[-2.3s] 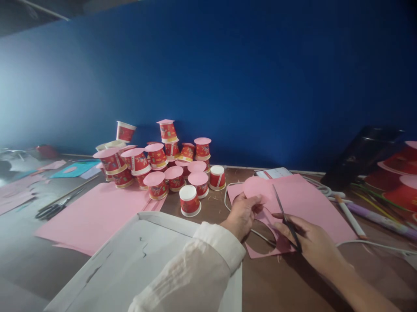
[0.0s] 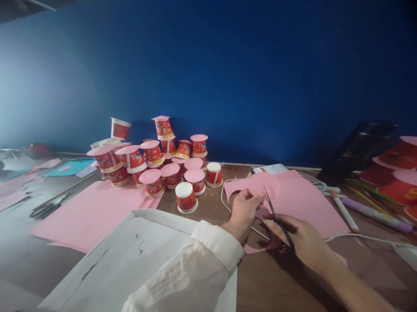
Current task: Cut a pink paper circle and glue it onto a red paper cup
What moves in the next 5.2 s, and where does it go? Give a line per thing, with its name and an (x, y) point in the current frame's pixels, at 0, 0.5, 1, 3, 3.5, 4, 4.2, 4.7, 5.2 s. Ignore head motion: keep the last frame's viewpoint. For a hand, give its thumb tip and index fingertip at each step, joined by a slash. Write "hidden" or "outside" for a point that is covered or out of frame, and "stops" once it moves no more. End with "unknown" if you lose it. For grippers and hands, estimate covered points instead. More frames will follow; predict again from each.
black-handled scissors: (276, 218) (276, 218) (277, 218) (357, 256) (345, 250) stops
pink paper circle: (264, 187) (264, 187) (263, 188) (298, 252) (286, 273) stops
purple and white glue stick: (378, 216) (378, 216) (378, 216) (378, 216) (372, 200) (366, 183) (334, 195) (314, 207) (325, 206)
purple glue stick cap: (346, 201) (346, 201) (346, 201) (346, 201) (346, 201) (359, 174) (324, 184) (309, 201) (319, 198)
left hand: (267, 191)/(260, 198) (267, 192)/(261, 197) (267, 192)/(262, 196) (290, 244)/(282, 232) (281, 268)/(272, 249) (283, 257)/(270, 250) (276, 222)/(267, 226) (288, 239)/(280, 221) unknown
right hand: (266, 223)/(262, 219) (267, 223)/(262, 220) (267, 222)/(263, 220) (356, 264)/(336, 248) (357, 204)/(359, 203) (358, 187)/(361, 188) (329, 199)/(327, 198) (308, 211)/(313, 216) (319, 210)/(320, 207)

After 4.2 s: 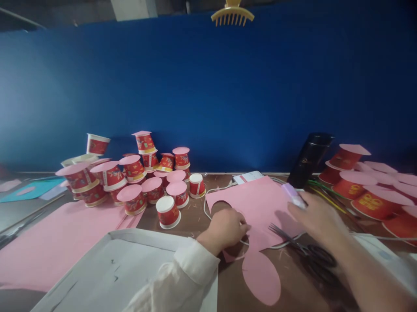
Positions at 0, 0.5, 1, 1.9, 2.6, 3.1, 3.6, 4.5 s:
purple and white glue stick: (295, 197) (283, 209) (291, 207) (275, 209) (276, 211) (285, 209) (283, 211) (272, 241)
purple glue stick cap: (287, 188) (278, 204) (285, 201) (253, 208) (254, 215) (236, 204) (239, 204) (245, 211)
left hand: (251, 227)/(245, 231) (262, 242)/(257, 226) unknown
right hand: (292, 200)/(292, 200) (279, 213)/(284, 218) (287, 212)/(289, 208) (272, 209)/(269, 203) (274, 207)/(273, 210) (284, 203)/(282, 203) (280, 208)/(275, 210) (265, 241)/(256, 220)

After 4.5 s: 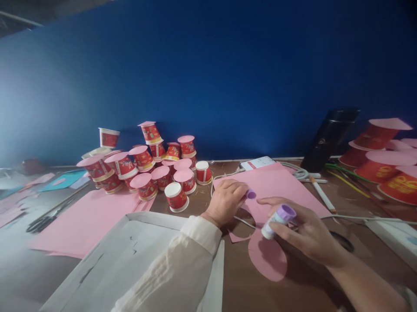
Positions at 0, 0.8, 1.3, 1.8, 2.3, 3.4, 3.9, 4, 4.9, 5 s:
pink paper circle: (267, 255) (267, 255) (267, 255) (267, 255) (267, 255) (273, 262) (267, 248) (265, 246) (270, 257) (270, 256)
purple and white glue stick: (278, 222) (274, 225) (276, 223) (295, 209) (300, 207) (298, 205) (301, 203) (302, 203) (297, 264) (295, 262)
purple glue stick cap: (251, 195) (260, 198) (260, 201) (246, 196) (239, 198) (242, 201) stops
left hand: (247, 196)/(249, 190) (252, 201)/(257, 197) (252, 201)/(255, 200) (242, 200)/(241, 197) (246, 200)/(245, 193) (261, 234)/(259, 235) (286, 284)/(284, 283) (288, 280)/(285, 277) (271, 243)/(275, 243) (273, 242)/(275, 243)
right hand: (271, 222)/(262, 203) (266, 227)/(257, 204) (268, 224)/(261, 206) (288, 199)/(285, 207) (297, 195)/(288, 200) (294, 193)/(287, 201) (296, 192)/(288, 198) (299, 192)/(291, 199) (284, 267)/(284, 256) (282, 265)/(282, 253)

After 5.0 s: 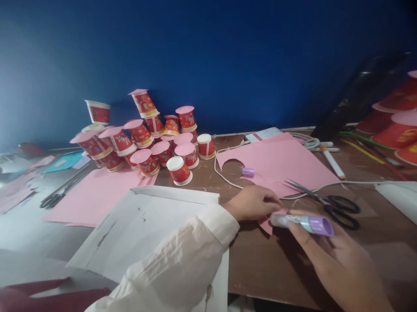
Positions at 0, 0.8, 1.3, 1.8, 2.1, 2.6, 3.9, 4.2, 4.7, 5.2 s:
pink paper circle: (276, 219) (271, 219) (269, 219) (264, 218) (261, 219) (269, 218) (267, 216) (262, 217) (266, 217) (267, 216)
purple and white glue stick: (302, 224) (288, 224) (281, 225) (265, 219) (265, 219) (332, 214) (282, 213) (270, 218) (283, 223) (289, 219)
left hand: (279, 208)/(281, 209) (279, 208)/(279, 209) (277, 208)/(278, 209) (274, 208)/(277, 209) (272, 208)/(275, 211) (272, 207)/(277, 206) (270, 204)/(276, 206) stops
right hand: (290, 226)/(289, 217) (281, 227)/(281, 217) (275, 228)/(273, 217) (263, 225)/(265, 211) (267, 223)/(272, 216) (321, 212)/(321, 204) (284, 213)/(284, 210) (272, 222)/(272, 212) (278, 225)/(279, 214) (286, 220)/(287, 212)

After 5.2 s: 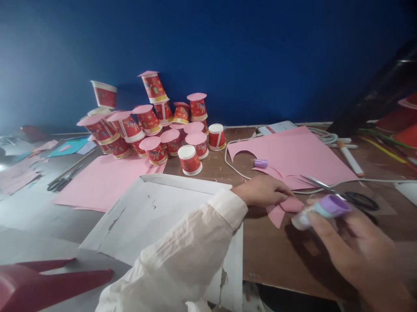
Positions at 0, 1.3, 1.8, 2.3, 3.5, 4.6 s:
pink paper circle: (284, 209) (286, 209) (287, 209) (290, 151) (282, 158) (283, 159)
purple and white glue stick: (321, 211) hidden hidden (392, 141) stops
left hand: (286, 197)/(293, 197) (287, 198)/(293, 198) (288, 198)/(295, 198) (287, 161)/(295, 153) (267, 154)/(267, 161) (266, 158)/(268, 163)

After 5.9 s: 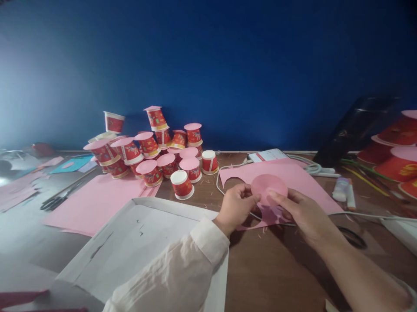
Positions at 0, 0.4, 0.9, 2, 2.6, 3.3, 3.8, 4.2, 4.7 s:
pink paper circle: (269, 190) (276, 191) (273, 191) (273, 190) (267, 192) (267, 197) (265, 198) (264, 196) (260, 201)
left hand: (262, 195)/(258, 193) (269, 201)/(263, 196) (268, 198)/(263, 207) (269, 197)/(263, 204) (246, 190)/(254, 186) (261, 187)/(255, 194) (265, 194)/(258, 196) (259, 192)/(256, 192) (263, 196)/(262, 195)
right hand: (270, 192)/(267, 195) (267, 194)/(266, 198) (266, 193)/(263, 195) (266, 193)/(263, 193) (289, 179)/(276, 186) (271, 194)/(265, 187) (269, 194)/(261, 183) (271, 190)/(261, 186) (268, 195)/(260, 186)

